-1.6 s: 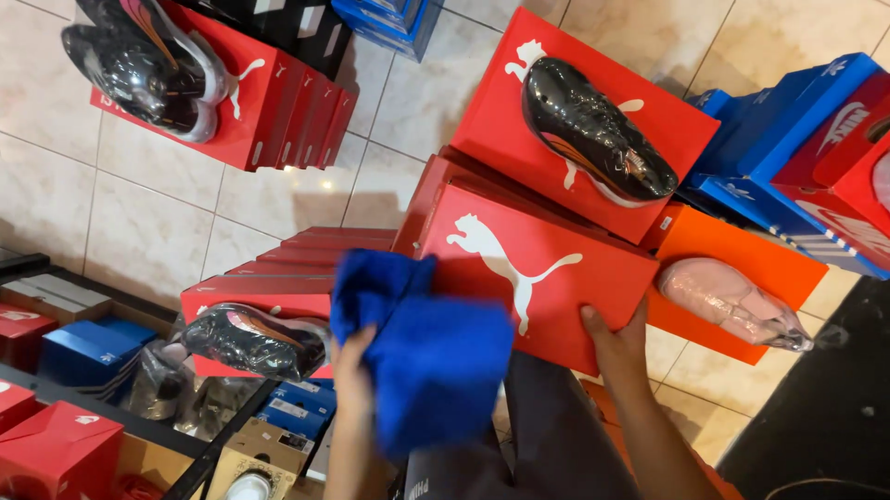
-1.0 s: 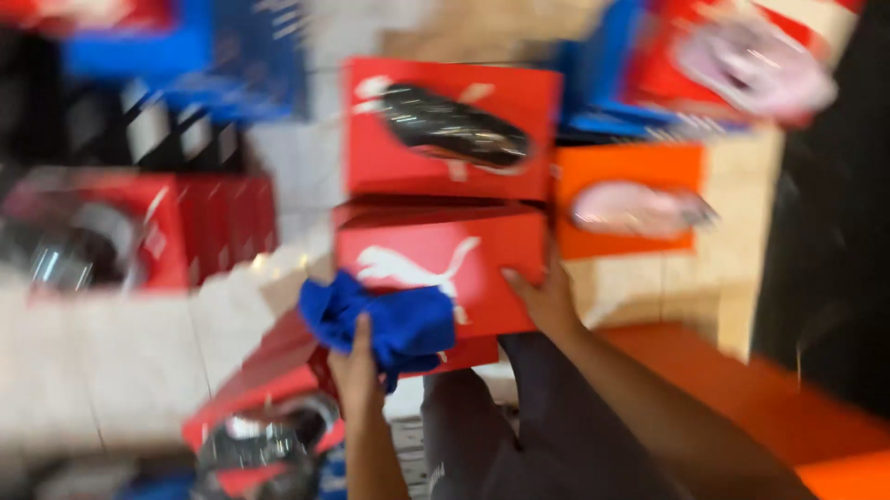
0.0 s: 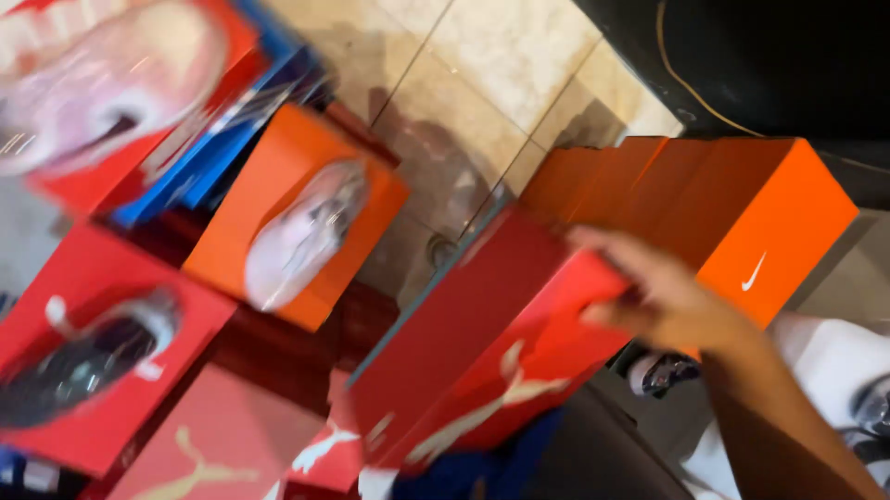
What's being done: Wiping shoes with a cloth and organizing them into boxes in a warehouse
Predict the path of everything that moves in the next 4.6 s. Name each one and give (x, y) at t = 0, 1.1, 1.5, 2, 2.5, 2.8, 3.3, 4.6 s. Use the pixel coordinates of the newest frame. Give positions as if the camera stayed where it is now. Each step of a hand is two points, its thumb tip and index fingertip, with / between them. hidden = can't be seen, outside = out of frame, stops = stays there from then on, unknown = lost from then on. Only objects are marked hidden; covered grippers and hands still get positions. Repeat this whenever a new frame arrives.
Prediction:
blue cloth: (487, 469) (459, 242) (433, 229) (454, 231) (466, 274) (479, 310) (361, 418) (210, 468)
red Puma shoebox: (487, 354) (455, 178) (485, 165) (492, 176) (495, 165) stops
red Puma shoebox: (327, 451) (327, 451) (327, 451) (327, 451) (327, 451) (327, 451) (327, 451) (265, 414)
left hand: (485, 421)/(471, 403) (466, 257)/(471, 247) (443, 231)/(423, 226) (463, 235)/(449, 227) (470, 276)/(454, 274) (482, 335)/(478, 315) (352, 441)/(349, 435) outside
right hand: (578, 320)/(562, 242) (475, 169)/(470, 148) (467, 205)/(489, 190) (479, 221)/(495, 201) (473, 245)/(471, 238) (502, 285)/(481, 273) (376, 424)/(361, 397) (295, 422)/(281, 351)

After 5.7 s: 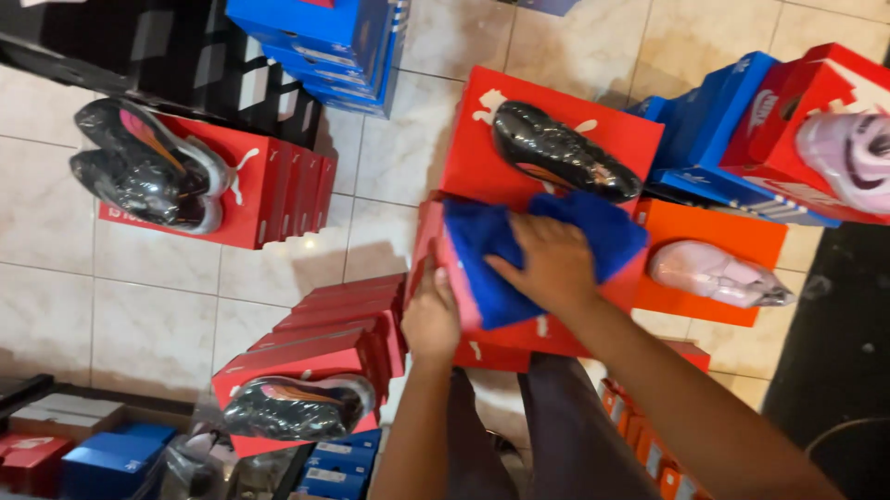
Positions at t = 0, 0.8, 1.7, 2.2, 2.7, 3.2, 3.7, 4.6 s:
blue cloth: (535, 253) (567, 273) (520, 289) (533, 297) (564, 303) (588, 334) (594, 294) (442, 289)
red Puma shoebox: (528, 278) (500, 305) (521, 299) (511, 301) (497, 293) (488, 296) (508, 293) (521, 293)
left hand: (447, 271)/(436, 257) (430, 271)/(426, 274) (434, 268)/(427, 250) (446, 266)/(442, 253) (456, 266)/(435, 262) (472, 264)/(435, 265) (473, 261)/(434, 259) (453, 268)/(440, 268)
right hand: (493, 258)/(510, 213) (557, 281)/(541, 239) (478, 338)/(472, 296) (499, 329)/(505, 292) (523, 337)/(528, 295) (592, 321)/(608, 300) (552, 307)/(573, 272) (530, 279)/(546, 238)

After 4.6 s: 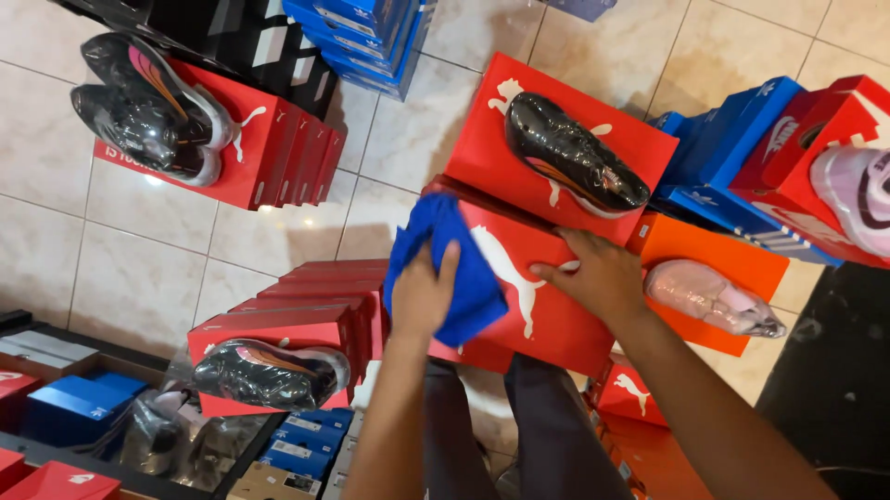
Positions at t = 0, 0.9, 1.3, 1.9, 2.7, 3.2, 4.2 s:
blue cloth: (445, 271) (523, 355) (423, 324) (432, 329) (557, 190) (617, 178) (619, 160)
red Puma shoebox: (521, 285) (494, 288) (495, 292) (492, 293) (512, 255) (558, 237) (557, 246)
left hand: (460, 250)/(445, 248) (514, 363)/(516, 343) (418, 316)/(397, 321) (430, 319)/(418, 328) (656, 188)/(601, 171) (699, 188)/(663, 164) (676, 186)/(665, 127)
right hand: (537, 271)/(559, 230) (524, 272)/(533, 216) (514, 280)/(526, 238) (511, 277)/(523, 236) (733, 205)/(649, 185) (746, 175)/(696, 153) (753, 165)/(692, 142)

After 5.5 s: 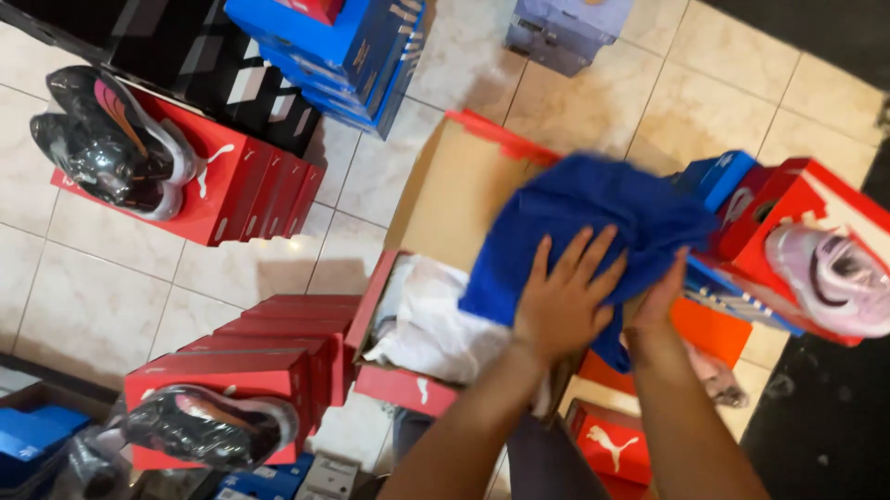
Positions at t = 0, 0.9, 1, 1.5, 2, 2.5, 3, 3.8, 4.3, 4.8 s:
blue cloth: (584, 243) (335, 452) (339, 407) (375, 387) (533, 463) outside (604, 485) (562, 478) (497, 431) (496, 379)
red Puma shoebox: (473, 299) (502, 327) (496, 320) (464, 324) outside (674, 483) (649, 462) (671, 452) stops
red Puma shoebox: (410, 392) (410, 392) (410, 392) (410, 392) (410, 392) (410, 392) (410, 392) (410, 392) (410, 392) (457, 349)
left hand: (607, 293)/(619, 247) (368, 440)/(372, 390) (377, 381)/(362, 304) (392, 337)/(386, 322) unknown
right hand: (679, 239)/(647, 218) (561, 384)/(594, 348) (548, 367)/(570, 356) (531, 371)/(561, 355) outside outside/(717, 495) (683, 491)/(694, 471) (615, 435)/(618, 429) (494, 425)/(504, 405) (504, 354)/(534, 357)

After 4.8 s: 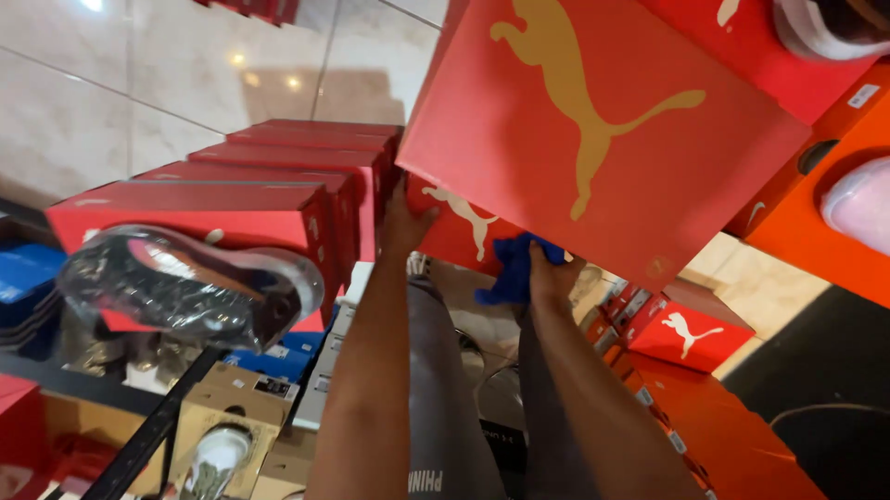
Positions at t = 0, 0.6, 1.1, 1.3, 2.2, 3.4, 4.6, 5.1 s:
blue cloth: (520, 269) (558, 479) outside outside (723, 221) (623, 91) (669, 107) (751, 169)
red Puma shoebox: (470, 229) (503, 373) outside outside (632, 201) (622, 162) (656, 170) (606, 159)
left hand: (439, 209)/(403, 178) (432, 373)/(386, 316) outside/(671, 433) (859, 395)/(682, 186) outside/(367, 35) (467, 19)/(390, 48) outside/(379, 35) outside/(382, 53)
right hand: (535, 237)/(573, 241) (585, 444)/(591, 408) outside outside (622, 357)/(603, 229) (605, 80)/outside (683, 101)/outside (781, 160)/(734, 73)

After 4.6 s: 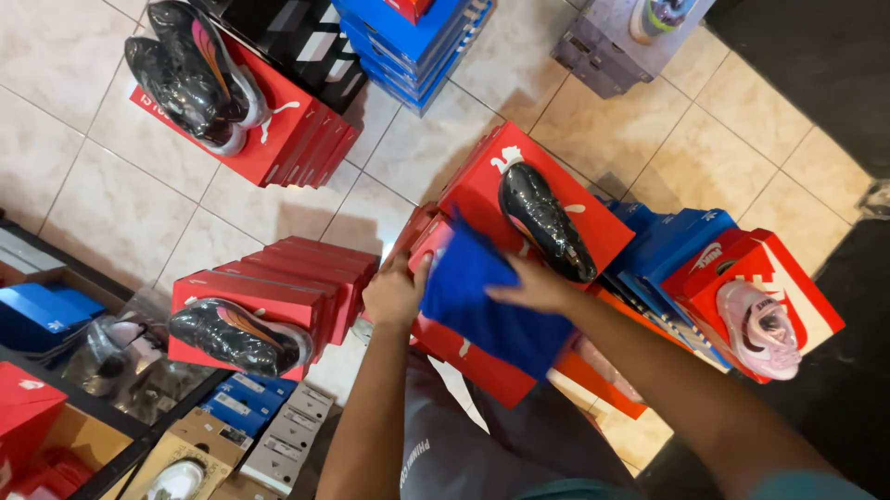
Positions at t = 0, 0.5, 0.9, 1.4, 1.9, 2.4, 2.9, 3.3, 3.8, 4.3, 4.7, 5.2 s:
blue cloth: (489, 299) (525, 324) (448, 276) (445, 282) (493, 333) (527, 355) (524, 371) (517, 331) (446, 307) (394, 299) (413, 299) (412, 247)
red Puma shoebox: (487, 317) (471, 309) (477, 326) (485, 327) (512, 337) (489, 309) (493, 313) (505, 307) (445, 299) (458, 311) (456, 308) (461, 313)
left hand: (427, 257)/(407, 252) (427, 258)/(406, 257) (414, 268)/(407, 256) (400, 249)/(408, 245) (468, 279)/(464, 250) (458, 264)/(443, 244) (460, 263)/(444, 248) (445, 251)/(434, 228) (443, 332)/(405, 325) (383, 305)/(371, 305) (411, 315)/(393, 310) (426, 228)/(414, 228)
right hand: (489, 300)/(490, 260) (529, 324)/(528, 288) (444, 291)/(444, 239) (428, 294)/(444, 251) (480, 334)/(517, 306) (539, 358)/(574, 346) (534, 374)/(557, 361) (476, 363)/(515, 319) (456, 278)/(476, 234) (457, 265)/(462, 236) (460, 264)/(464, 239) (478, 268)/(479, 240)

